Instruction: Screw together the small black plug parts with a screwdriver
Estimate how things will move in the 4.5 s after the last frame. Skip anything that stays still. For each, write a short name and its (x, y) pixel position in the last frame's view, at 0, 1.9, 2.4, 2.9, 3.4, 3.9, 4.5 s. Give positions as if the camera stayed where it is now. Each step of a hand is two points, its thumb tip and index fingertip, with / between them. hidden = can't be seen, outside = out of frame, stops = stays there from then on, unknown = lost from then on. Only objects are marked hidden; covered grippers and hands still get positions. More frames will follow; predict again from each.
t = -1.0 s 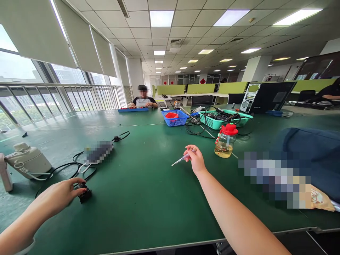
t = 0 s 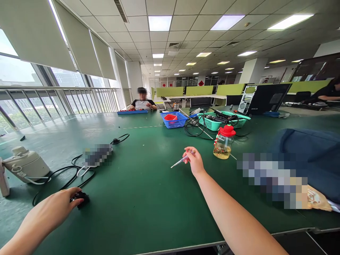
black plug housing: (82, 199) (81, 202) (80, 202) (81, 200) (80, 200) (82, 200) (162, 167)

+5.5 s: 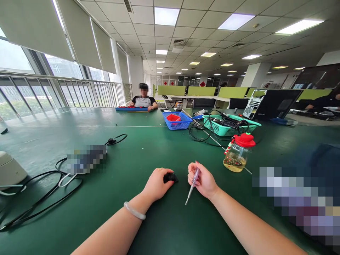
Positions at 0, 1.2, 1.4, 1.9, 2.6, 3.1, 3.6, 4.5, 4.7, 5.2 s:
clear-handled screwdriver: (193, 185) (187, 180) (187, 189) (182, 199) (181, 195) (180, 198) (180, 197) (179, 197) (180, 193) (180, 187)
right hand: (194, 161)/(191, 171) (187, 174)/(183, 180) (182, 189)/(180, 193) (173, 202)/(179, 203) (174, 196)/(179, 198) (173, 204)/(178, 199) (171, 202)/(177, 197) (174, 200)/(176, 199) (176, 193)/(176, 194) (176, 187)/(173, 186)

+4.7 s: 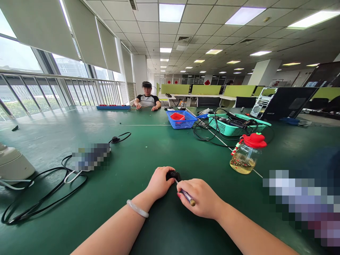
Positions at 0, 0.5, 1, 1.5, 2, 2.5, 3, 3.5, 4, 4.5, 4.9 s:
clear-handled screwdriver: (185, 193) (185, 187) (184, 192) (181, 191) (182, 188) (183, 190) (183, 191) (185, 184) (184, 189) (180, 198) (181, 196)
right hand: (181, 194)/(180, 195) (181, 187)/(178, 187) (178, 192)/(179, 191) (180, 195)/(174, 190) (180, 188)/(175, 184) (186, 187)/(173, 188) (183, 190)/(173, 190) (184, 187)/(180, 186) (180, 191)/(182, 194) (174, 204)/(178, 206) (176, 203)/(179, 204)

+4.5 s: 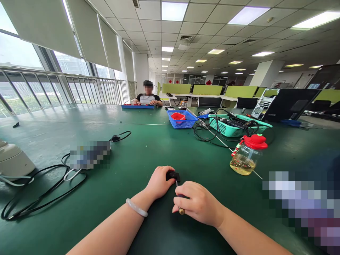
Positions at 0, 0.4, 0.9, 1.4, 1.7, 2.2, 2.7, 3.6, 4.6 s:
clear-handled screwdriver: (180, 198) (180, 196) (178, 200) (177, 200) (177, 197) (177, 193) (175, 197) (186, 180) (192, 171)
right hand: (174, 204)/(178, 206) (175, 203)/(179, 204) (174, 205)/(175, 209) (180, 209)/(174, 211) (179, 206)/(173, 209) (181, 196)/(169, 196) (176, 199)/(171, 204) (183, 183)/(183, 176) (195, 165)/(195, 167)

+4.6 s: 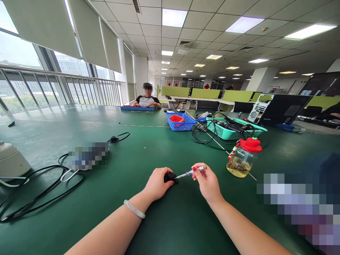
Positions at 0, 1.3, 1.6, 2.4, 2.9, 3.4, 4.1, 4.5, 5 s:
clear-handled screwdriver: (190, 173) (189, 174) (182, 188) (172, 202) (180, 188) (180, 192) (172, 201) (172, 200) (176, 194)
right hand: (193, 167)/(192, 169) (189, 173)/(189, 172) (177, 194)/(178, 191) (174, 212)/(170, 211) (178, 190)/(180, 190) (176, 194)/(180, 197) (174, 209)/(173, 212) (173, 208)/(171, 211) (173, 201)/(173, 200)

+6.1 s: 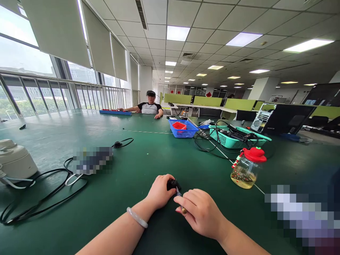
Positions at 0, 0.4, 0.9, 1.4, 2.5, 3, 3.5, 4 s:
clear-handled screwdriver: (181, 200) (178, 206) (177, 202) (178, 201) (191, 187) (192, 186) (192, 183) (194, 183)
right hand: (179, 207)/(175, 203) (177, 219)/(169, 215) (178, 212)/(171, 208) (181, 208)/(175, 208) (194, 192)/(190, 190) (197, 187)/(193, 187) (197, 184)/(193, 184) (198, 180)/(195, 180)

